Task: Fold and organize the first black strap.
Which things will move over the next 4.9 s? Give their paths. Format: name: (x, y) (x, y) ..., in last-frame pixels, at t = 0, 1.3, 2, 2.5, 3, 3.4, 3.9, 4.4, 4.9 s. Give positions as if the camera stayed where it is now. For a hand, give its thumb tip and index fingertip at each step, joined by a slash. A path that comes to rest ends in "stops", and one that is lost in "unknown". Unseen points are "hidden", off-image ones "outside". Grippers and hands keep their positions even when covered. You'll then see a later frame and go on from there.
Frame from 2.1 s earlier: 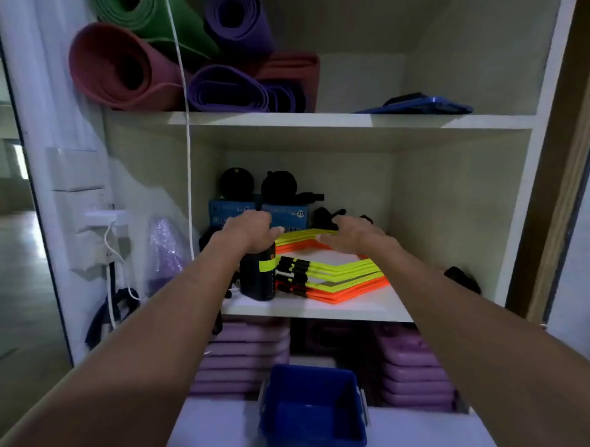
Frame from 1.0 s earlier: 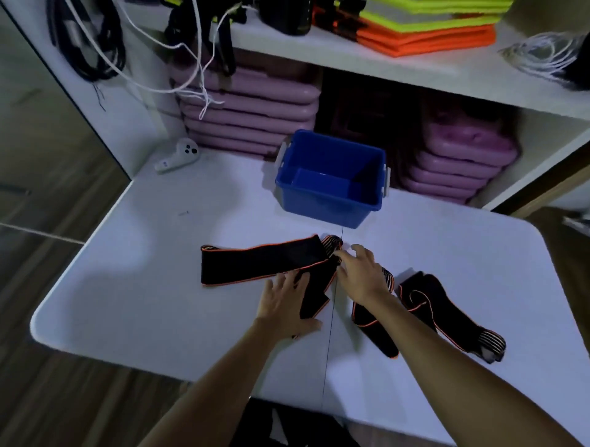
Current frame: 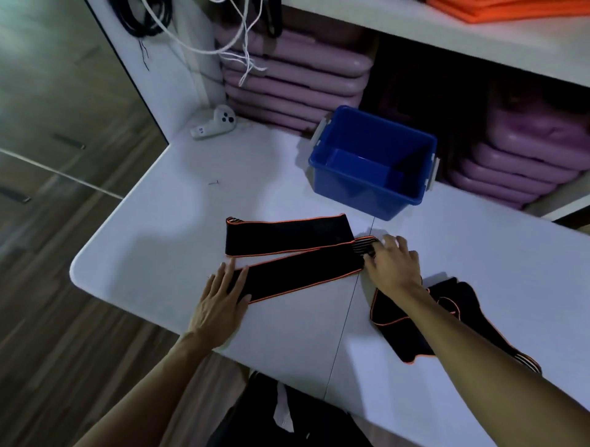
black strap with orange edges: (295, 258) (290, 249) (324, 256) (348, 245) (293, 271) (302, 268) (313, 264) (340, 273) (329, 278)
left hand: (247, 295)/(244, 269) (275, 222)/(287, 199) (352, 265)/(348, 250) (356, 228)/(348, 224) (252, 272)/(241, 268) (248, 314)/(243, 263) (258, 315)/(257, 276) (289, 348)/(297, 299) (266, 315)/(283, 311)
right hand: (369, 253)/(376, 250) (292, 215)/(285, 208) (380, 217)/(376, 230) (431, 233)/(419, 217) (369, 250)/(378, 254) (391, 250)/(384, 236) (387, 236)/(392, 228) (322, 299)/(329, 282) (286, 345)/(301, 322)

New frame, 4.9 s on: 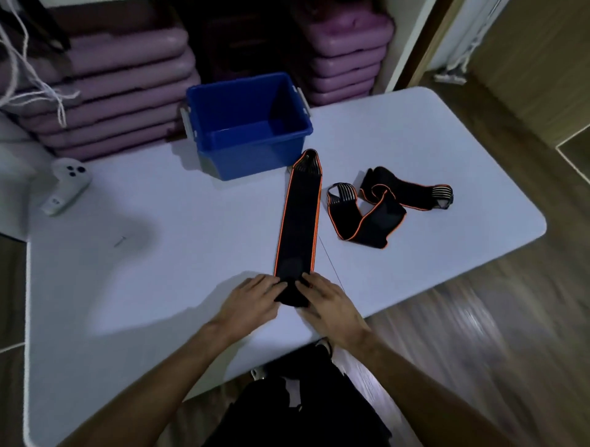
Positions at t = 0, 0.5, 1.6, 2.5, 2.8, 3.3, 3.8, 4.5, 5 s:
black strap with orange edges: (299, 230) (300, 225) (299, 223) (299, 225) (301, 232) (296, 236) (301, 240) (296, 252) (293, 253)
left hand: (272, 303)/(281, 289) (270, 298)/(279, 291) (277, 274)/(284, 265) (287, 259)/(283, 253) (285, 273)/(286, 262) (291, 259)/(275, 270) (289, 254)/(284, 253) (293, 259)/(276, 248) (295, 269)/(281, 249)
right hand: (304, 310)/(300, 285) (302, 298)/(303, 284) (304, 293)/(306, 273) (308, 257)/(307, 250) (305, 286)/(310, 261) (311, 254)/(311, 250) (304, 279)/(315, 254) (311, 251)/(318, 260) (305, 272)/(308, 248)

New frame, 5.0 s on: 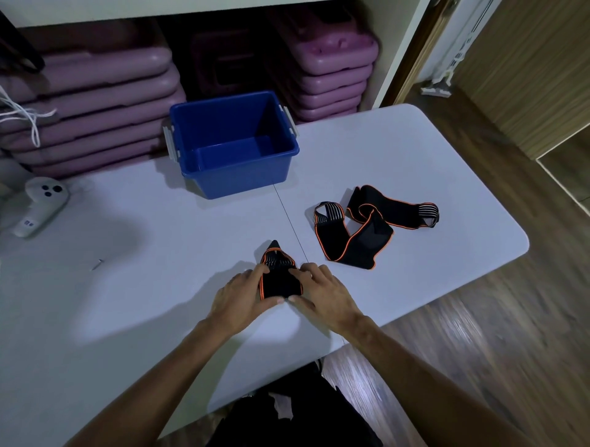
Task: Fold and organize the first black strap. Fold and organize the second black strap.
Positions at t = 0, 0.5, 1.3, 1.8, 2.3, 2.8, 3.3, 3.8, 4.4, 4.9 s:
black strap with orange edges: (279, 276) (275, 271) (233, 203) stops
black strap with orange edges: (372, 224) (372, 224) (372, 224) (372, 224) (363, 228) (361, 231) (369, 233) (365, 235) (367, 238) (363, 227)
left hand: (280, 294)/(266, 273) (273, 285)/(259, 259) (221, 214)/(219, 191) (258, 245)/(248, 225) (325, 243)/(328, 228) (319, 246)/(305, 237) (338, 240)/(336, 225) (373, 266)/(378, 248) (379, 177)/(385, 172) (357, 111)/(352, 112)
right hand: (291, 297)/(294, 270) (285, 277)/(288, 251) (246, 213)/(234, 191) (279, 229)/(277, 204) (380, 237)/(375, 216) (400, 239)/(390, 232) (415, 238)/(414, 220) (441, 211)/(436, 200) (399, 181)/(401, 158) (370, 213)/(370, 195)

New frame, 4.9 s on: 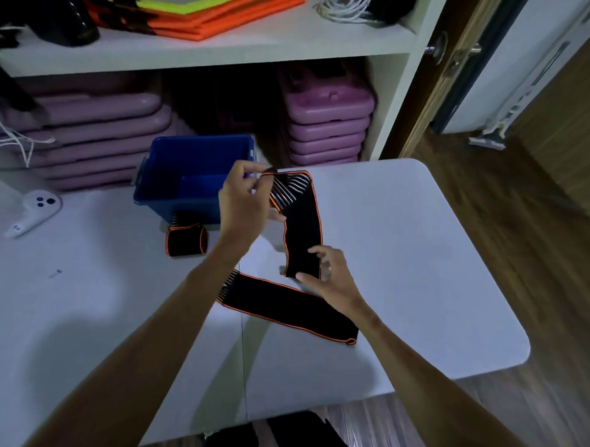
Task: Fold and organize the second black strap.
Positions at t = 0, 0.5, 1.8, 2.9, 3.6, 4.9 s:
black strap with orange edges: (300, 290) (282, 282) (257, 305) (255, 307) (236, 304) (243, 316)
left hand: (271, 175)/(268, 174) (223, 159)/(221, 154) (179, 275)/(187, 264) (196, 317)/(211, 279) (256, 350)/(260, 323) (300, 376)/(281, 362)
right hand: (304, 278)/(313, 257) (263, 253)/(287, 219) (313, 351)/(313, 323) (310, 350)/(300, 317) (289, 368)/(280, 327) (302, 357)/(282, 347)

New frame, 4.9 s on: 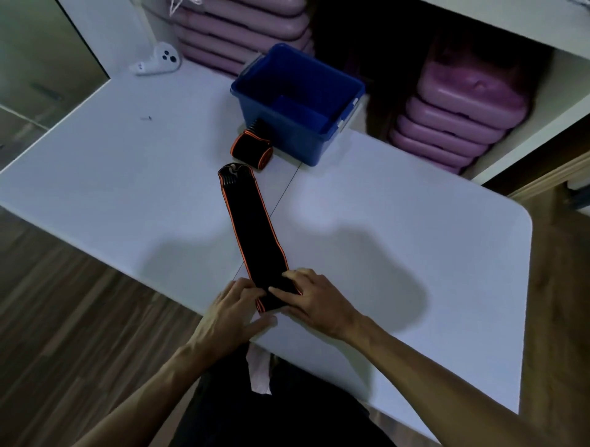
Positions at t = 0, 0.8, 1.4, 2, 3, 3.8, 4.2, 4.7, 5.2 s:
black strap with orange edges: (257, 237) (255, 240) (253, 235) (252, 237) (253, 234) (253, 231) (252, 225) (254, 225) (257, 236)
left hand: (271, 315)/(264, 294) (262, 212)/(248, 190) (258, 224)/(251, 203) (265, 314)/(258, 293) (255, 306)/(262, 284) (259, 293)/(262, 284) (252, 261)/(255, 269) (254, 261)/(253, 261) (263, 312)/(267, 291)
right hand: (283, 302)/(273, 284) (246, 304)/(269, 282) (254, 314)/(268, 278) (283, 302)/(273, 277) (288, 294)/(275, 280) (284, 283)/(275, 276) (274, 258)/(267, 253) (276, 264)/(272, 255) (285, 297)/(278, 290)

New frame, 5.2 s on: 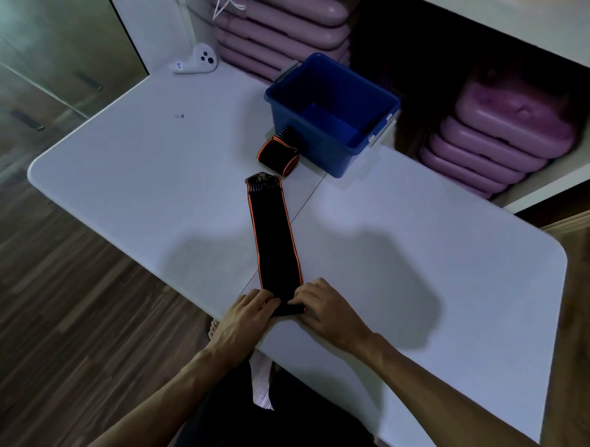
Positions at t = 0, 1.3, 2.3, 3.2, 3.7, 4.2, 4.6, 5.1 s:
black strap with orange edges: (275, 244) (268, 257) (260, 245) (260, 243) (259, 242) (258, 239) (250, 234) (250, 230)
left hand: (274, 322)/(280, 301) (273, 252)/(264, 225) (257, 280)/(259, 287) (261, 285)/(256, 269) (255, 281)/(259, 283) (260, 302)/(257, 277) (258, 267)/(247, 282) (252, 253)/(251, 238)
right hand: (297, 310)/(291, 301) (310, 322)/(292, 311) (287, 286)/(282, 288) (286, 279)/(280, 277) (289, 297)/(282, 274) (285, 290)/(278, 269) (277, 258)/(273, 253) (269, 255)/(268, 251)

